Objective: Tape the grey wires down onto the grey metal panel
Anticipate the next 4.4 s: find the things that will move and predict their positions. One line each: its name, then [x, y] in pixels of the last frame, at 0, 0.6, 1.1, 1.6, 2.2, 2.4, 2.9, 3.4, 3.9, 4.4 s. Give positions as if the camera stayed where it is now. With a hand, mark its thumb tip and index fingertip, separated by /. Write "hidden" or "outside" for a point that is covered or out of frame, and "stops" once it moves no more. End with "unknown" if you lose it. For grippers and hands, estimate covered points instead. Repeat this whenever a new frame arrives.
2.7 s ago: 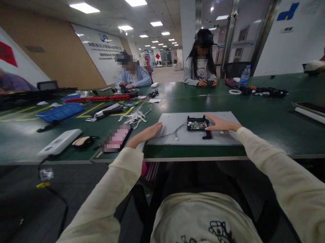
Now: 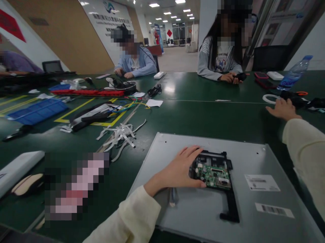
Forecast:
white tape roll: [272, 99] [271, 103] [270, 107] [246, 142] [244, 159] [245, 159] [252, 163] [263, 171] outside outside

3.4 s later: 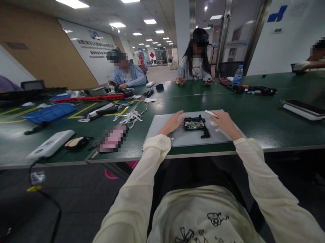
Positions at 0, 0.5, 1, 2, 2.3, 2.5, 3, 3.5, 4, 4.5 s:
white tape roll: [212, 115] [208, 137] [205, 140] [206, 141] [208, 144] [208, 149] [207, 149] [211, 138] [210, 151] [211, 136]
left hand: [185, 117]/[184, 112] [208, 135]/[208, 140] [191, 134]/[191, 143] [205, 138]/[199, 140] [199, 138]/[197, 146] [195, 134]/[192, 144] [189, 134]/[187, 145] [186, 141]/[185, 152] [183, 137]/[185, 148] [176, 137]/[179, 146]
right hand: [211, 116]/[209, 113] [206, 141]/[204, 139] [219, 142]/[211, 153] [204, 144]/[201, 144] [204, 145]/[202, 146] [211, 139]/[208, 147] [215, 141]/[213, 151] [216, 148]/[211, 147] [221, 144]/[214, 148] [215, 146]/[208, 140]

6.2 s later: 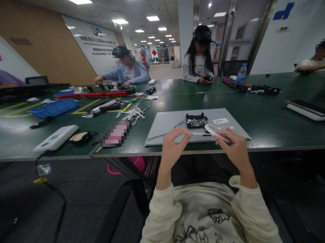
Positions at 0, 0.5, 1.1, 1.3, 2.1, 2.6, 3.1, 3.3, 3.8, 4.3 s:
white tape roll: [216, 134] [216, 141] [223, 125] [221, 126] [224, 125] [222, 127] [221, 126] [223, 126] [258, 113] hidden
strip of white tape: hidden hidden hidden hidden hidden hidden hidden hidden [192, 134] [191, 141]
left hand: [191, 134]/[193, 137] [188, 132]/[190, 136] [185, 128]/[190, 134] [185, 130]/[190, 134] [210, 136]/[211, 126] [214, 139]/[214, 142] [213, 139]/[214, 145] [215, 137]/[213, 142] [196, 128]/[196, 133] [201, 133]/[202, 127]
right hand: [216, 138]/[214, 136] [218, 139]/[217, 143] [219, 136]/[219, 133] [221, 136]/[218, 132] [219, 138]/[215, 130] [218, 140]/[213, 133] [217, 140]/[212, 135] [218, 140]/[214, 134] [248, 121]/[248, 115] unknown

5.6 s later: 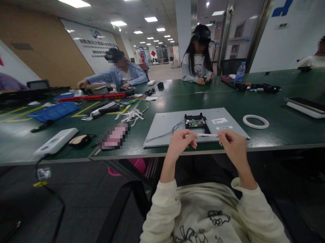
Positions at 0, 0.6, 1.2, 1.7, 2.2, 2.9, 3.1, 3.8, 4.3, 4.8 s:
strip of white tape: [207, 135] [203, 110] [203, 110] [201, 111] [201, 113] [203, 117] stops
left hand: [198, 134]/[196, 140] [197, 106]/[195, 110] [197, 107]/[194, 108] [195, 105]/[192, 105] [192, 105]/[194, 105] [196, 116]/[197, 118] [196, 117]/[197, 118] [193, 118]/[197, 114] stops
right hand: [219, 133]/[220, 143] [209, 110]/[210, 116] [209, 111]/[208, 115] [208, 112]/[207, 117] [208, 115]/[207, 119] [208, 117]/[210, 121] [208, 118]/[210, 122] [208, 121]/[212, 121] [226, 120]/[226, 115] [249, 126]/[251, 123]

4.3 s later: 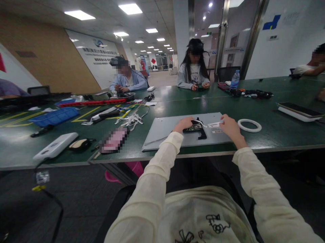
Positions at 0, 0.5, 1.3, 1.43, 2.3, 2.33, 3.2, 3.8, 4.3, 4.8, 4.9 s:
white tape roll: [249, 126] [249, 126] [219, 133] [217, 138] [216, 141] [216, 141] [217, 138] [221, 147] [220, 135] [221, 140] [221, 140]
left hand: [190, 124]/[194, 120] [190, 123]/[195, 120] [215, 124]/[220, 129] [214, 132]/[214, 139] [210, 143]/[207, 147] [210, 143]/[208, 146] [205, 136]/[211, 144] [205, 138]/[205, 143] [203, 137]/[203, 143] [199, 139]/[200, 145] [199, 139]/[200, 144]
right hand: [222, 124]/[222, 120] [244, 129]/[245, 126] [223, 131]/[222, 133] [222, 135]/[220, 137] [221, 143]/[221, 150] [221, 143]/[220, 150] [217, 142]/[213, 142] [222, 136]/[224, 147] [222, 139]/[221, 142] stops

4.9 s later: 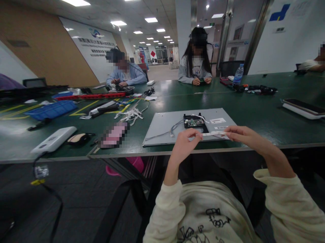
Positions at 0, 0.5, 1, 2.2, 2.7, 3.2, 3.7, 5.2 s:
white tape roll: [225, 136] [225, 133] [224, 131] [223, 124] [223, 125] [221, 128] [221, 123] [253, 123]
strip of white tape: hidden hidden hidden hidden hidden hidden [216, 138] [209, 129]
left hand: [201, 135]/[202, 141] [200, 135]/[201, 141] [198, 135]/[200, 140] [215, 134]/[212, 131] [216, 141]/[216, 141] [217, 139]/[217, 143] [219, 133]/[219, 139] [207, 128]/[204, 134]
right hand: [226, 135]/[223, 139] [224, 134]/[221, 136] [226, 132]/[221, 135] [219, 136]/[216, 132] [220, 137]/[216, 133] [220, 137]/[214, 135] [222, 135]/[216, 129] [214, 125]/[215, 131]

